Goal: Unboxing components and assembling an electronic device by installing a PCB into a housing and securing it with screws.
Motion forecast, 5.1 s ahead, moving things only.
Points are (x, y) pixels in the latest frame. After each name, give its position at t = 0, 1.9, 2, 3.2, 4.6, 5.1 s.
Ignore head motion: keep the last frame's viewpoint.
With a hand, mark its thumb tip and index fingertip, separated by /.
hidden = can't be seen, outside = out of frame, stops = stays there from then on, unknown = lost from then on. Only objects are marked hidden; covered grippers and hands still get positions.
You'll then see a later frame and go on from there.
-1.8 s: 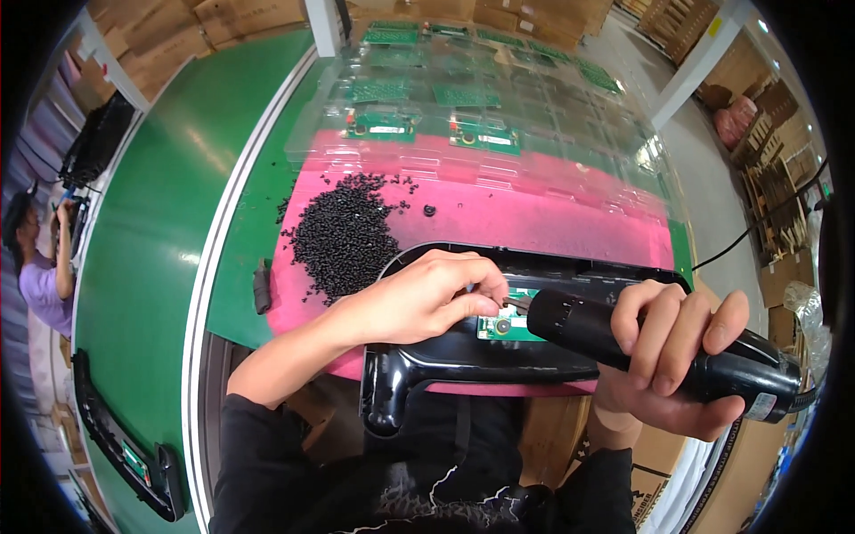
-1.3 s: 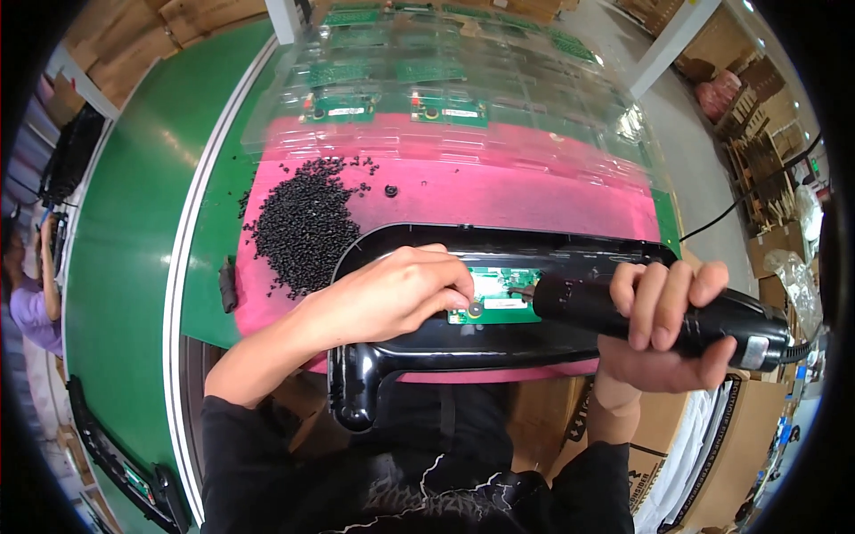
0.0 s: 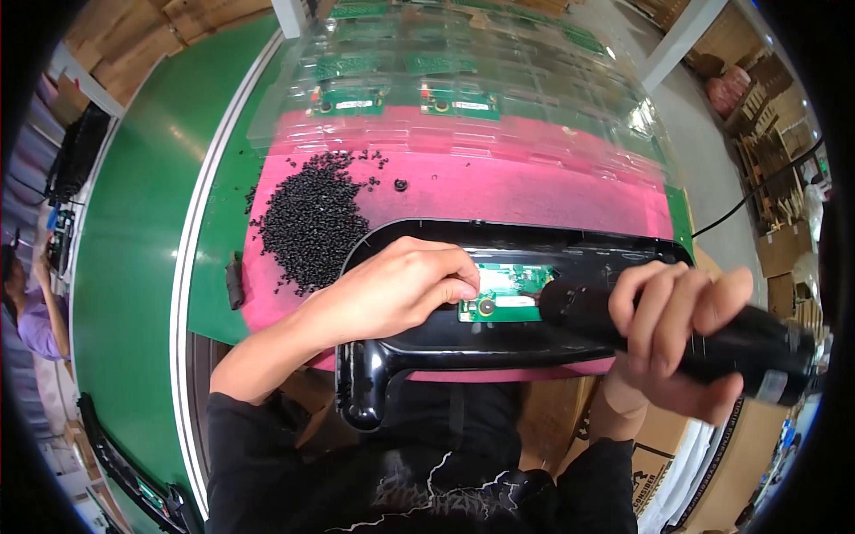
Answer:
black electric screwdriver: (675, 331) (645, 326) (641, 321) (573, 229) (611, 347) (590, 331)
left hand: (472, 291)/(471, 282) (477, 300)/(478, 280) (476, 298)/(477, 277) (450, 280)/(466, 254) (464, 295)/(483, 270) (466, 283)/(471, 266)
right hand: (733, 421)/(719, 314) (740, 398)/(712, 300) (739, 387)/(707, 288) (524, 255)/(522, 202) (671, 416)/(639, 323) (629, 374)/(597, 297)

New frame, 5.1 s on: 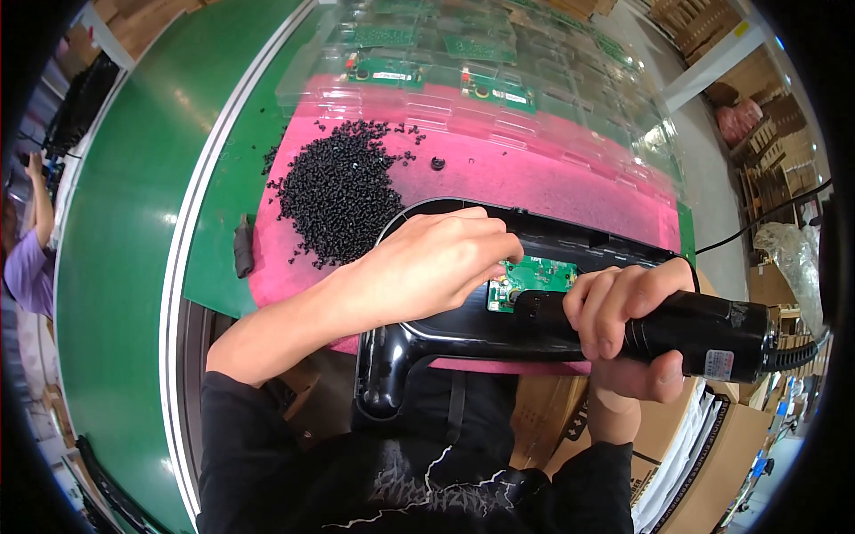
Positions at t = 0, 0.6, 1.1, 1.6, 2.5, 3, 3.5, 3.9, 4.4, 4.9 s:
black electric screwdriver: (648, 327) (643, 320) (677, 336) (653, 318) (637, 304) (672, 342) (692, 317) (685, 311) (680, 292) (645, 197)
black plastic housing with green circuit board: (532, 287) (532, 287) (532, 287) (532, 287) (532, 287) (532, 287) (532, 287) (532, 287) (535, 292) (539, 311)
left hand: (500, 272)/(507, 256) (502, 278)/(492, 266) (509, 307)/(511, 287) (501, 275)/(503, 263) (496, 285)/(494, 270) (508, 301)/(514, 286) (507, 317)/(513, 232) (492, 251)/(491, 221) (476, 236)/(490, 205) (460, 254)/(455, 238)
right hand: (685, 366)/(650, 296) (680, 371)/(650, 291) (754, 392)/(734, 322) (711, 346)/(665, 277) (626, 334)/(590, 271) (744, 401)/(718, 317) (726, 326)/(695, 280) (709, 325)/(671, 278) (710, 315)/(672, 274) (704, 271)/(709, 243)

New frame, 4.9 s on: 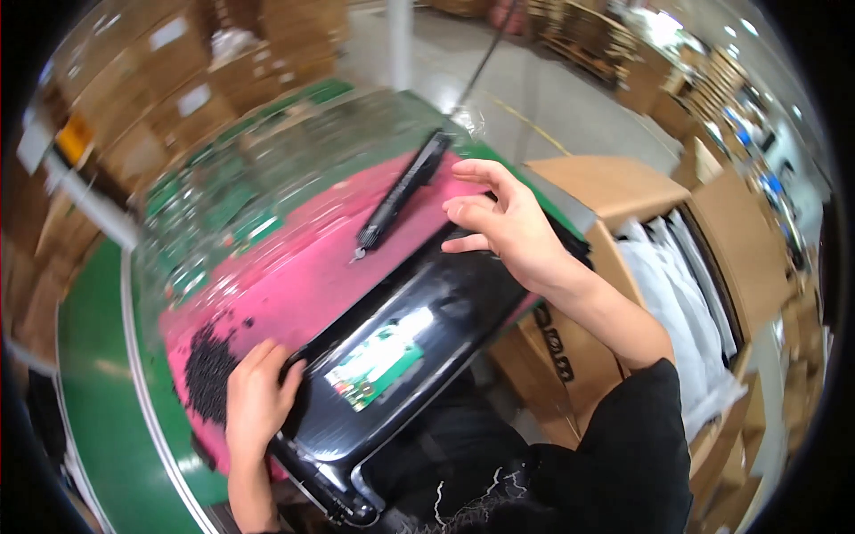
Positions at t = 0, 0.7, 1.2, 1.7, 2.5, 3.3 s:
black plastic housing with green circuit board: (394, 350) (371, 273) (129, 427) (117, 480) (119, 499) (119, 499)
left hand: (300, 367)/(288, 361) (216, 430)/(197, 409) (153, 502)/(144, 487) (143, 496)/(128, 497) outside (523, 436)/(534, 417)
right hand: (462, 205)/(460, 173) (613, 300)/(618, 279) (615, 296)/(620, 277) (686, 294)/(690, 294) (719, 237)/(714, 227) (809, 247)/(824, 251)

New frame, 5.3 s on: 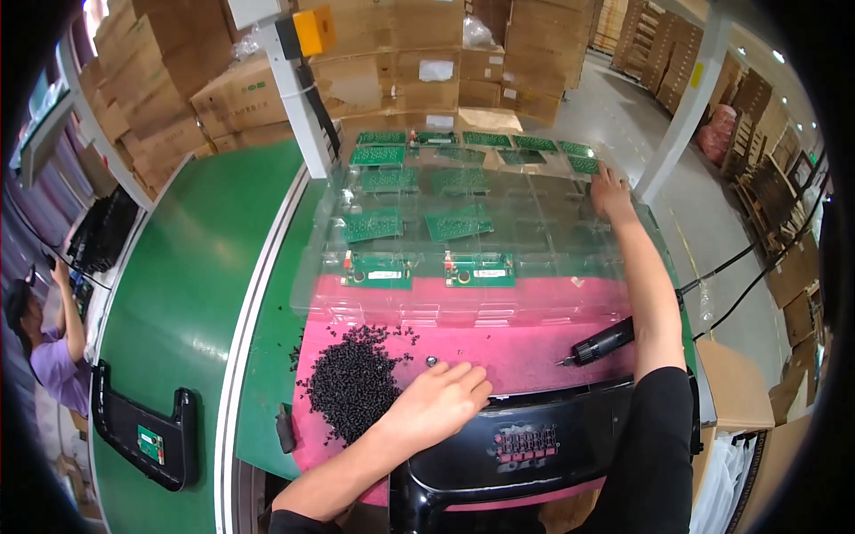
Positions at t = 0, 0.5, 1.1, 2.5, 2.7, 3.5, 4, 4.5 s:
black electric screwdriver: (617, 336) (617, 336) (617, 336) (617, 336) (617, 336) (629, 316) (633, 326) (613, 435)
green circuit board: (586, 166) (584, 185) (540, 427) (523, 437) stops
left hand: (482, 404)/(475, 395) (483, 398)/(485, 371) (489, 434)/(511, 389) (478, 464)/(494, 418) (478, 462)/(489, 418) (403, 343)/(401, 326) (400, 352)/(403, 346) (496, 422)/(502, 408)
right hand: (600, 196)/(597, 178) (597, 193)/(592, 181) (590, 407)/(599, 396) (559, 452)/(564, 414) (557, 451)/(562, 413) (665, 310)/(672, 280) (626, 324)/(622, 291) (697, 427)/(665, 390)

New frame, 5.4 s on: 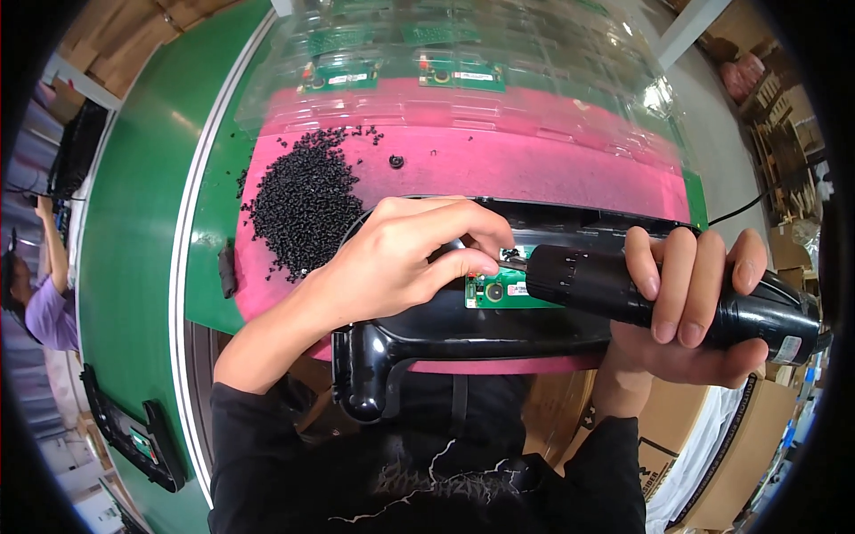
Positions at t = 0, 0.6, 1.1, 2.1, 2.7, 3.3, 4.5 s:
black electric screwdriver: (672, 298) (699, 308) (693, 244) (687, 284) (664, 303) (659, 296) (628, 273)
left hand: (490, 261)/(501, 237) (469, 241)/(471, 237) (477, 301)/(482, 281) (477, 278)/(488, 266) (487, 277)/(497, 267) (480, 245)/(496, 235) (469, 251)/(481, 233)
right hand: (755, 372)/(746, 280) (753, 357)/(733, 271) (701, 234)/(678, 197) (744, 299)/(726, 249) (737, 354)/(738, 291) (713, 349)/(715, 266) (668, 309)/(659, 224)

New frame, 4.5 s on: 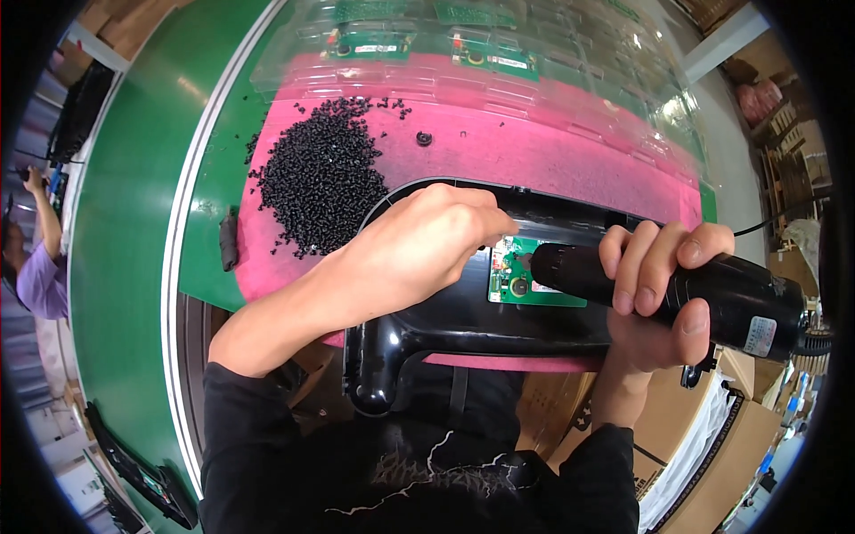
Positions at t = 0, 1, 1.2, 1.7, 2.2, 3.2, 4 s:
black electric screwdriver: (668, 290) (646, 220) (651, 223) (678, 288) (683, 313) (661, 323) (675, 333)
left hand: (496, 243)/(509, 225) (494, 254)/(490, 239) (498, 254)/(494, 237) (510, 260)/(508, 241) (513, 272)/(507, 252) (501, 244)/(510, 234) (506, 293)/(505, 274)
right hand: (701, 329)/(697, 245) (572, 227)/(592, 172) (577, 237)/(599, 178) (726, 325)/(750, 249) (715, 347)/(737, 275) (631, 368)/(674, 287) (708, 395)/(739, 316)

